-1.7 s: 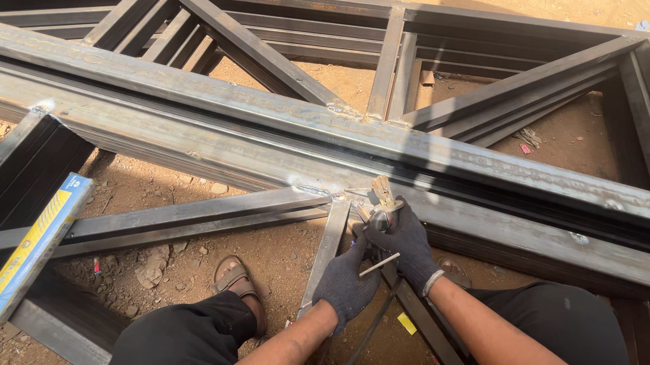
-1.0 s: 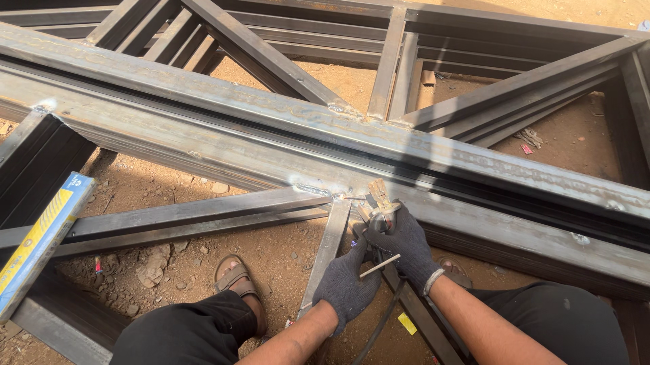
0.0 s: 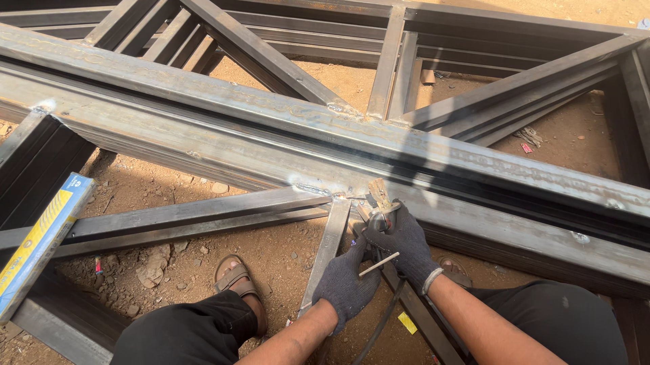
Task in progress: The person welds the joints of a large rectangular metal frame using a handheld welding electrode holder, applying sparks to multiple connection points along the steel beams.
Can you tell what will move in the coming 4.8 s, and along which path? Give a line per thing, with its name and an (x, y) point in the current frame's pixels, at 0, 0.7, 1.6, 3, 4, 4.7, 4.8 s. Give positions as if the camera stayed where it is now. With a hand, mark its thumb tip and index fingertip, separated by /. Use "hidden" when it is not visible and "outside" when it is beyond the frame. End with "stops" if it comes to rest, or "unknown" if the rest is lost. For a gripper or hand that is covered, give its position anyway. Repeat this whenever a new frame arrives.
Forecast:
welding electrode holder: (382, 210) (402, 229) (387, 209) (391, 225) (384, 215) stops
short spare welding rod: (379, 265) (386, 264) (371, 257) (364, 257) stops
left hand: (374, 270)/(371, 237) (389, 267)/(384, 248) (373, 268)/(365, 254) (371, 259)/(372, 247) (370, 262)/(369, 253) stops
right hand: (364, 232)/(387, 221) (403, 208)/(393, 221) (371, 228)/(392, 209) (377, 225)/(382, 225) (365, 241)/(386, 227) stops

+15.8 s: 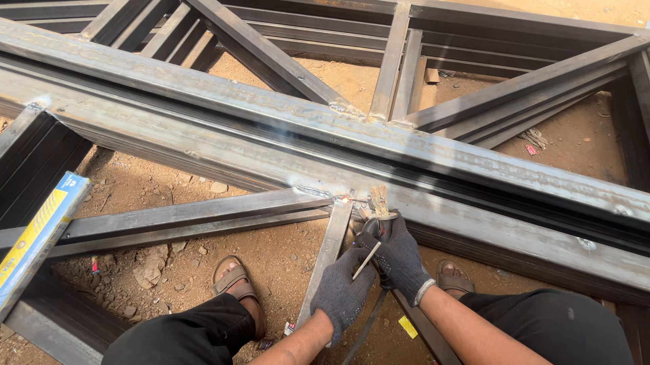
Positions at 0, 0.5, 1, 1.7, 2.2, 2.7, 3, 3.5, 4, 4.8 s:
right hand: (361, 236)/(380, 225) (360, 237)/(380, 227) (361, 233)/(382, 218) (358, 236)/(379, 224) (358, 234)/(380, 217) (358, 236)/(380, 217) (357, 237)/(379, 219) (359, 236)/(382, 218) (358, 236)/(380, 218) (365, 224)/(366, 226)

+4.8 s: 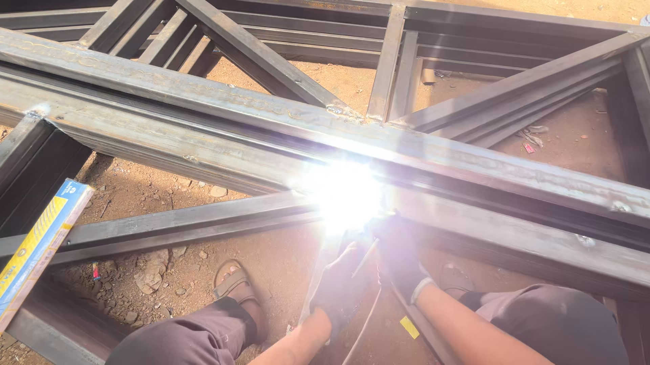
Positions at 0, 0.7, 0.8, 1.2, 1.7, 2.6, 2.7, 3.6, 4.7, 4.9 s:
left hand: (366, 271)/(368, 273) (371, 269)/(370, 257) (371, 269)/(370, 259) (372, 267)/(370, 258) (370, 269)/(369, 258) (370, 267)/(369, 256) (370, 269)/(369, 257) (370, 268)/(368, 261) (368, 269)/(365, 252) (367, 269)/(365, 252)
right hand: (365, 225)/(365, 227) (358, 238)/(376, 223) (357, 239)/(374, 227) (359, 237)/(379, 215) (356, 238)/(375, 221) (356, 237)/(380, 214) (355, 237)/(377, 216) (353, 238)/(369, 216) (354, 238)/(376, 219) (354, 237)/(374, 222)

